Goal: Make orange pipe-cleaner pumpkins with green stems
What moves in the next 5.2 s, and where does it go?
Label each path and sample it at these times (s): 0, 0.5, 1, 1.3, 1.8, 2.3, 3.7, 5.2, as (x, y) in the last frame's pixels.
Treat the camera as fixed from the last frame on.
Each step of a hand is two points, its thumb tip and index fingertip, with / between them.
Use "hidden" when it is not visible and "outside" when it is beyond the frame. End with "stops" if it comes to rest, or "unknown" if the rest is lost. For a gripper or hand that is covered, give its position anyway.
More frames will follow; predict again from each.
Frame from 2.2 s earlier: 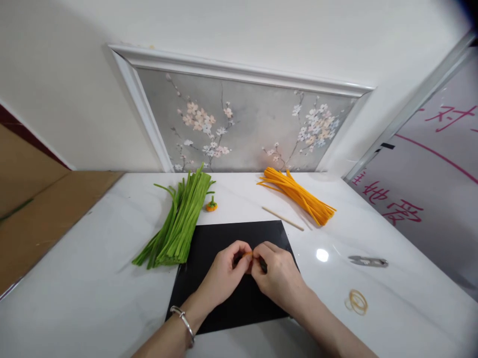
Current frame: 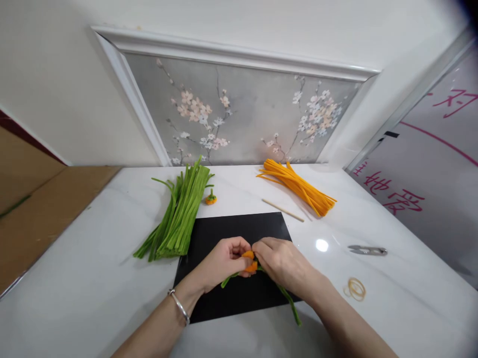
orange pipe-cleaner pumpkin with long green stem: (251, 262) (252, 259) (245, 252) (246, 252) (247, 251) (251, 251) (261, 242) (254, 250)
left hand: (259, 261)/(255, 259) (259, 259)/(253, 257) (260, 260)/(257, 252) (259, 261)/(258, 256) (252, 244)/(250, 242) (254, 250)/(255, 243) (257, 256)/(257, 249) (253, 251)/(260, 244)
right hand: (260, 252)/(258, 262) (262, 249)/(250, 251) (264, 254)/(261, 266) (270, 254)/(269, 267) (275, 240)/(272, 247) (259, 250)/(260, 256) (260, 252)/(259, 244) (259, 237)/(258, 241)

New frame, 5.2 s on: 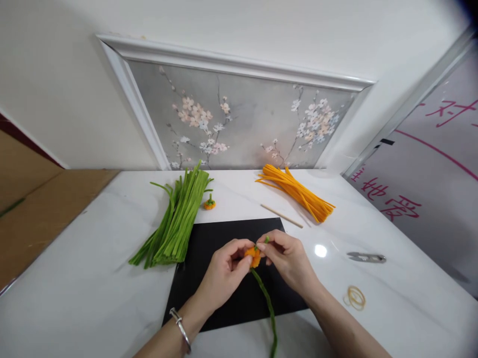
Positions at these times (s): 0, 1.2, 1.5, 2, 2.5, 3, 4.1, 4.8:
left hand: (253, 258)/(259, 251) (241, 258)/(246, 243) (250, 260)/(253, 258) (251, 256)/(256, 246) (252, 257)/(257, 249) (252, 255)/(256, 246) (254, 258)/(254, 250) (253, 247)/(256, 241)
right hand: (259, 244)/(258, 248) (251, 265)/(251, 259) (257, 256)/(255, 254) (260, 252)/(254, 249) (262, 249)/(255, 252) (260, 250)/(254, 241) (262, 251)/(256, 253) (264, 247)/(259, 251)

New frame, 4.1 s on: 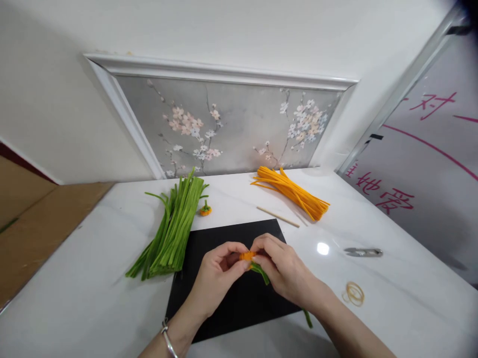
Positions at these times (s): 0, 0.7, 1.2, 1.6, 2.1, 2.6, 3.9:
left hand: (250, 262)/(250, 255) (249, 252)/(252, 246) (242, 251)/(243, 241) (244, 248)/(245, 239) (251, 258)/(249, 242) (256, 277)/(262, 258) (253, 262)/(251, 255)
right hand: (258, 255)/(252, 258) (260, 251)/(255, 256) (256, 256)/(254, 251) (258, 252)/(253, 255) (263, 257)/(247, 259) (259, 256)/(246, 266) (254, 254)/(248, 264)

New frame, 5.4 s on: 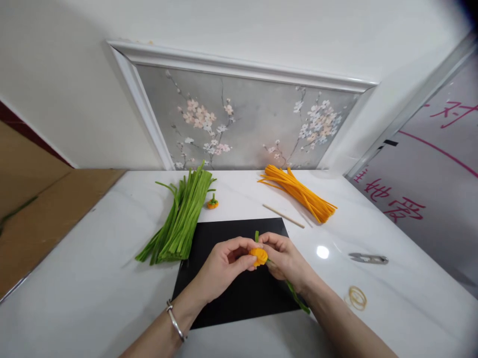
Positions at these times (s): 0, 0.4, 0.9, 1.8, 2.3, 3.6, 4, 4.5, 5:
orange pipe-cleaner pumpkin with long green stem: (258, 257) (258, 247) (256, 246) (255, 250) (253, 254) (249, 253) (249, 250) (249, 248) (251, 242)
left hand: (258, 258)/(261, 253) (255, 246)/(256, 239) (251, 254)/(261, 249) (257, 257)/(258, 248) (254, 245)/(258, 242) (252, 244)/(253, 252) (237, 229)/(252, 237) (252, 249)/(256, 240) (255, 246)/(256, 231)
right hand: (257, 241)/(261, 249) (258, 238)/(262, 244) (254, 242)/(258, 246) (257, 240)/(260, 246) (258, 247)/(254, 252) (257, 250)/(247, 251) (257, 248)/(250, 250) (257, 251)/(252, 252) (263, 245)/(254, 249)

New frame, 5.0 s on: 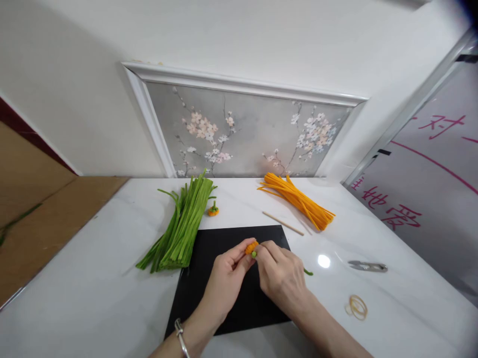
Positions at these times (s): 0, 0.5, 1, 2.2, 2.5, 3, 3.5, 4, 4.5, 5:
orange pipe-cleaner pumpkin with long green stem: (252, 249) (253, 251) (254, 256) (256, 253) (254, 249) (256, 251) (256, 250) (258, 253) (258, 253) (256, 262)
left hand: (256, 253)/(257, 238) (253, 260)/(250, 236) (256, 261)/(263, 249) (256, 252)/(258, 249) (251, 246)/(252, 243) (253, 247)/(256, 245) (256, 254)/(255, 247) (258, 256)/(255, 247) (256, 255)/(261, 251) (255, 258)/(259, 259)
right hand: (264, 252)/(255, 256) (258, 254)/(253, 258) (264, 254)/(259, 261) (259, 249)/(257, 250) (262, 248)/(258, 245) (262, 250)/(260, 249) (263, 247)/(259, 239) (263, 249)/(260, 249) (260, 251)/(257, 249) (257, 257)/(253, 253)

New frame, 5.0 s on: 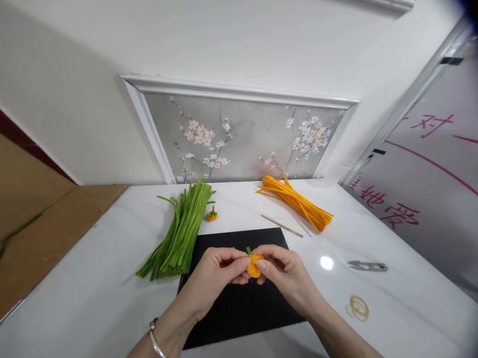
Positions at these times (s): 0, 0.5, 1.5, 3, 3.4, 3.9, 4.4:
left hand: (254, 262)/(259, 263) (253, 259)/(259, 263) (250, 264)/(257, 262) (257, 268)/(249, 251) (256, 266)/(251, 253) (256, 266)/(257, 264) (259, 275)/(263, 272)
right hand: (256, 261)/(252, 257) (256, 262)/(252, 259) (259, 260)/(256, 258) (263, 264)/(262, 265) (262, 264)/(262, 262) (259, 274)/(264, 274) (263, 263)/(263, 262)

